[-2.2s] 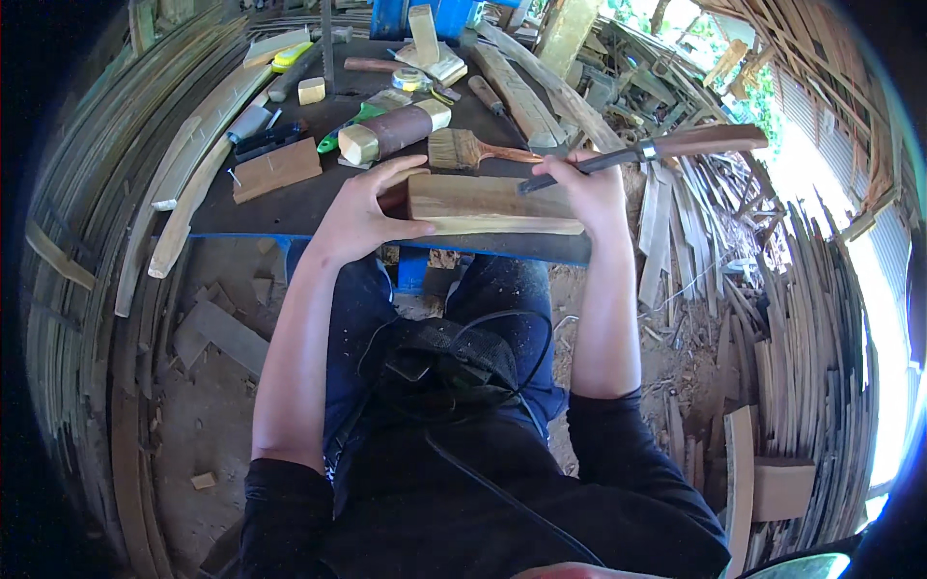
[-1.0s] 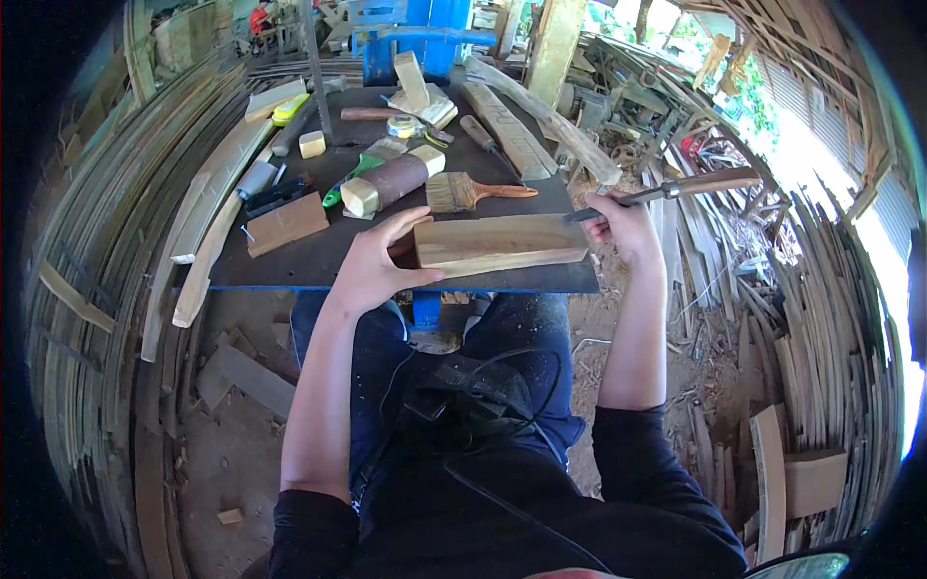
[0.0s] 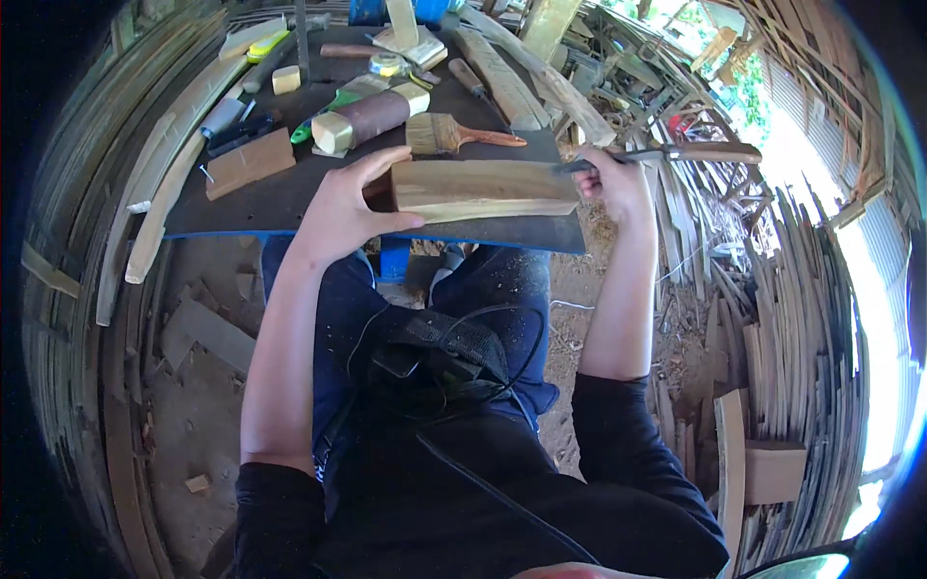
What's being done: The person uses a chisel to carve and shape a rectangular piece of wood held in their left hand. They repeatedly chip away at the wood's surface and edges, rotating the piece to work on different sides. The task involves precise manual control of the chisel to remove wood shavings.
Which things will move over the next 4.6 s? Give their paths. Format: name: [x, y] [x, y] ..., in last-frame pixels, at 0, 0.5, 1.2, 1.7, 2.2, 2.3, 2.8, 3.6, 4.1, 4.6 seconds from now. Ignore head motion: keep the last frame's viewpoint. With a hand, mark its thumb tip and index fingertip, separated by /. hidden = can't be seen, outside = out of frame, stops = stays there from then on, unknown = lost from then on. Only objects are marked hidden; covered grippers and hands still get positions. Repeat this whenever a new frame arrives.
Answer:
wooden-handled chisel: [662, 153] [648, 147] [571, 97] [553, 108] [608, 136] [613, 140] [613, 151] [614, 171] [600, 172] [623, 172]
rectangular wood block: [485, 190] [480, 188] [459, 192] [459, 194] [454, 186] [458, 187] [459, 188] [468, 188] stops
right hand: [570, 145]/[572, 157] [559, 142]/[557, 150] [484, 124]/[486, 133] [471, 134]/[473, 142] [513, 142]/[512, 151] [517, 148]/[515, 156] [507, 154]/[503, 162] [510, 161]/[506, 169] [491, 163]/[487, 174] [519, 157]/[519, 167]

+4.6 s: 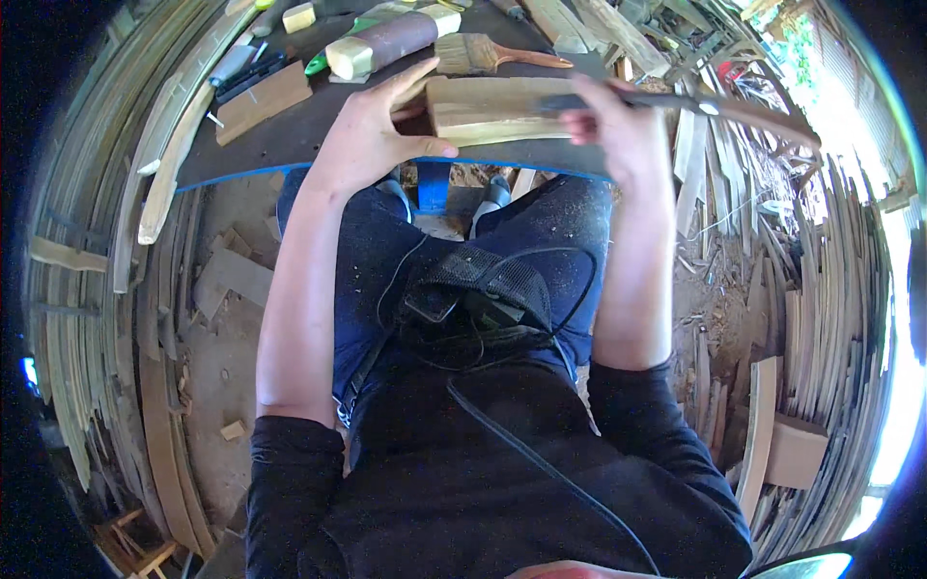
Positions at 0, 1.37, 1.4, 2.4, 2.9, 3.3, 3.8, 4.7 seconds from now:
wooden-handled chisel: [690, 103] [654, 52] [673, 61] [650, 43] [616, 24] [606, 15] [631, 15] [618, 36]
left hand: [449, 152]/[437, 60] [452, 151]/[431, 60] [456, 150]/[434, 59] [452, 148]/[420, 58] [452, 150]/[417, 60] [458, 152]/[419, 62] [456, 151]/[416, 66] [460, 152]/[421, 69]
right hand: [572, 77]/[571, 89] [534, 54]/[536, 64] [566, 56]/[566, 64] [541, 47]/[543, 55] [499, 44]/[506, 61] [488, 40]/[502, 57] [511, 37]/[520, 53] [492, 46]/[498, 61]

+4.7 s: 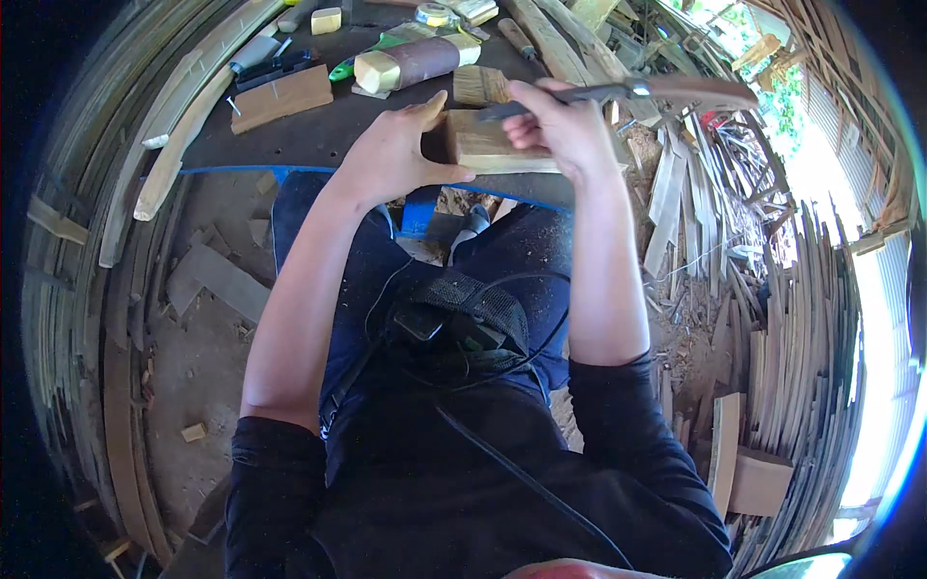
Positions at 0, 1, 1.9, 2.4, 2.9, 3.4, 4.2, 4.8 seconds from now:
wooden-handled chisel: [624, 90] [588, 46] [572, 52] [592, 57] [591, 70] [593, 71] [594, 66] [586, 67]
right hand: [510, 84]/[513, 99] [479, 75]/[497, 92] [474, 82]/[489, 98] [486, 93]/[505, 111] [484, 99]/[516, 118] [483, 103]/[513, 122] [494, 103]/[524, 115] [485, 110]/[520, 123]

